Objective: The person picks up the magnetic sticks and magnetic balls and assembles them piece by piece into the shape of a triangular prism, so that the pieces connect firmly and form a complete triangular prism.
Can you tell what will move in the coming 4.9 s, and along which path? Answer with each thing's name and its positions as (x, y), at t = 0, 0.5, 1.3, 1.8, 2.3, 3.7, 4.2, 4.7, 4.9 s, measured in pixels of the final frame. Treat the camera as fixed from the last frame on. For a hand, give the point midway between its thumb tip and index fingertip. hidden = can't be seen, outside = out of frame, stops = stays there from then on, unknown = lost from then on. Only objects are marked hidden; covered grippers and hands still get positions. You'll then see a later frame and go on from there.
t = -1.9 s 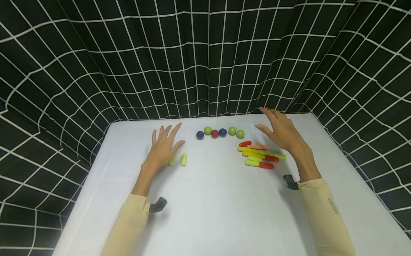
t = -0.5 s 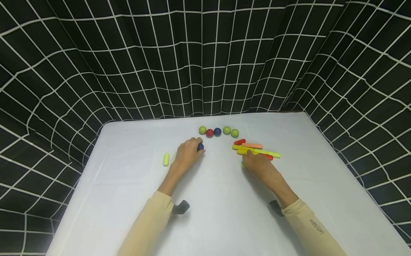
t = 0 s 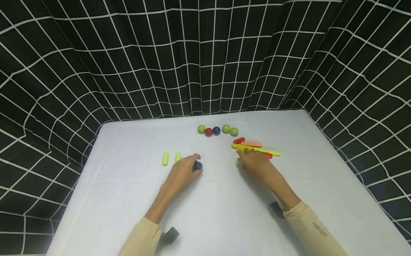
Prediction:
blue magnetic ball: (198, 166) (201, 176) (202, 173) (201, 172) (200, 172) (202, 170) stops
short lime magnetic stick: (239, 161) (213, 175) (211, 173) (212, 172) stops
green magnetic ball: (234, 132) (234, 132) (234, 132) (234, 132) (232, 131) (225, 169) stops
left hand: (206, 165) (209, 178) (214, 175) stops
right hand: (246, 162) (218, 178) (215, 174) (230, 150) (235, 131) (226, 173) (257, 157) (266, 168) (259, 166)

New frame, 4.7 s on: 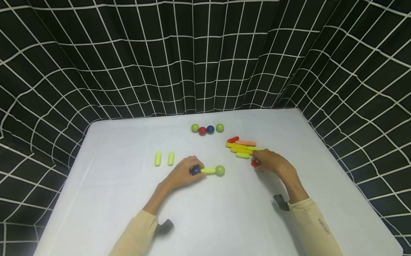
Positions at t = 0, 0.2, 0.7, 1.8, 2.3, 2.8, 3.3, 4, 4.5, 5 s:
short red magnetic stick: (256, 163) (253, 164) (222, 156) (219, 160) (219, 160) (219, 160) (219, 160) (219, 161) (220, 162) (215, 162)
green magnetic ball: (220, 128) (220, 128) (220, 128) (218, 140) (218, 144) (217, 149) (218, 149) (218, 149) (218, 149) (210, 151)
short lime magnetic stick: (171, 159) (171, 159) (171, 159) (171, 159) (171, 159) (171, 159) (171, 159) (184, 158) (193, 158) (202, 159)
left hand: (209, 173) (209, 173) (209, 173) (208, 173) (208, 173) (208, 173) (208, 172) (179, 158) (202, 158) (207, 159)
right hand: (260, 167) (254, 166) (222, 158) (219, 142) (218, 149) (217, 153) (219, 151) (222, 174) (221, 171) (218, 169)

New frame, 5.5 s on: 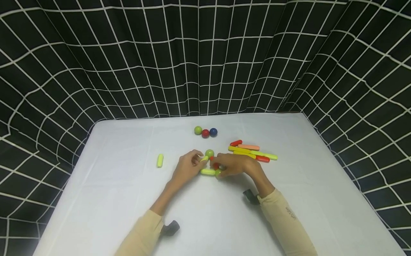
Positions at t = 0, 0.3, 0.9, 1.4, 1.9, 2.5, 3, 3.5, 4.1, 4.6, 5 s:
short red magnetic stick: (263, 159) (263, 159) (263, 159) (263, 159) (263, 159) (266, 165) (267, 163) (214, 156) (201, 165) stops
left hand: (209, 159) (207, 173) (208, 175) (207, 177) (208, 175) (208, 174) (208, 174) (209, 174) (211, 170) (211, 171) (208, 172)
right hand: (220, 175) (222, 173) (222, 172) (224, 173) (255, 153) (264, 164) (261, 160) (217, 159) (202, 169) (208, 165) (238, 153)

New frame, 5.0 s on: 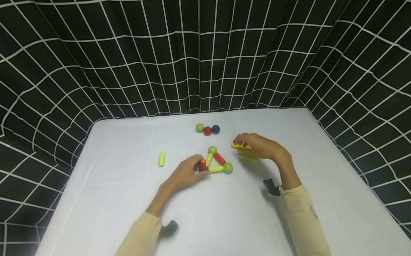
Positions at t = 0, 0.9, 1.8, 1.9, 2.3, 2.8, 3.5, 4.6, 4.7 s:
short lime magnetic stick: (250, 159) (246, 161) (231, 163) stops
blue magnetic ball: (216, 129) (216, 129) (216, 129) (216, 129) (216, 129) (222, 136) (235, 154) stops
left hand: (212, 171) (212, 170) (211, 170) (211, 170) (212, 170) (212, 170) (212, 169) (207, 134) (213, 129)
right hand: (242, 151) (252, 163) (237, 164) (237, 164) (232, 147) (223, 139) (238, 158) (234, 170) (234, 170)

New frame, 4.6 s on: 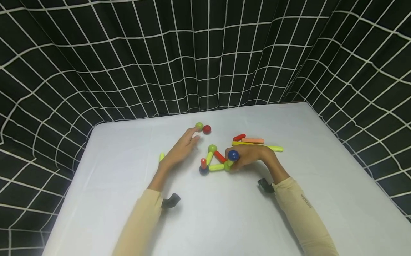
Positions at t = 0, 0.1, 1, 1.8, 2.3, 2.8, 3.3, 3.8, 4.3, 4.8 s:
red magnetic ball: (207, 129) (208, 130) (202, 155) stops
short lime magnetic stick: (277, 149) (277, 149) (277, 149) (277, 149) (277, 149) (270, 144) (265, 139) (222, 153) (218, 153) (214, 149)
left hand: (205, 133) (212, 128) (210, 157) (211, 168) stops
right hand: (234, 168) (234, 168) (234, 169) (248, 140) (260, 143) (275, 152) (268, 142) (228, 155) (222, 156) (220, 151)

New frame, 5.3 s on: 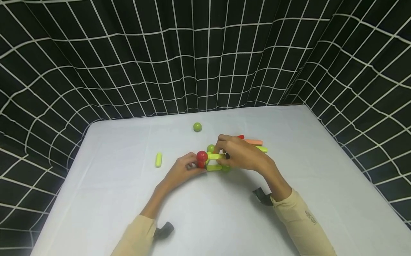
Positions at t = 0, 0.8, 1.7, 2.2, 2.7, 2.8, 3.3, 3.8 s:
green magnetic ball: (226, 168) (226, 168) (226, 168) (226, 168) (226, 168) (226, 168) (226, 168) (207, 172)
short lime magnetic stick: (207, 161) (207, 161) (207, 161) (207, 161) hidden hidden hidden (218, 154)
short lime magnetic stick: hidden (227, 161) (227, 161) (227, 161) (227, 161) (227, 161) (227, 161) (208, 166)
blue magnetic ball: (227, 156) hidden (229, 151) (229, 151) (229, 151) (229, 151) (229, 151) (211, 159)
red magnetic ball: (202, 156) (202, 156) (202, 156) (202, 156) (202, 156) (202, 156) (202, 156) (209, 136)
short lime magnetic stick: (215, 156) (214, 154) (215, 152) (215, 152) (215, 152) (215, 152) (215, 152) (209, 146)
long yellow magnetic stick: hidden hidden (246, 163) (216, 169) (212, 162) (213, 161) (214, 161) hidden
right hand: (221, 160) (223, 151) (261, 168) (228, 176) (224, 167) (225, 168) (239, 174) (221, 173)

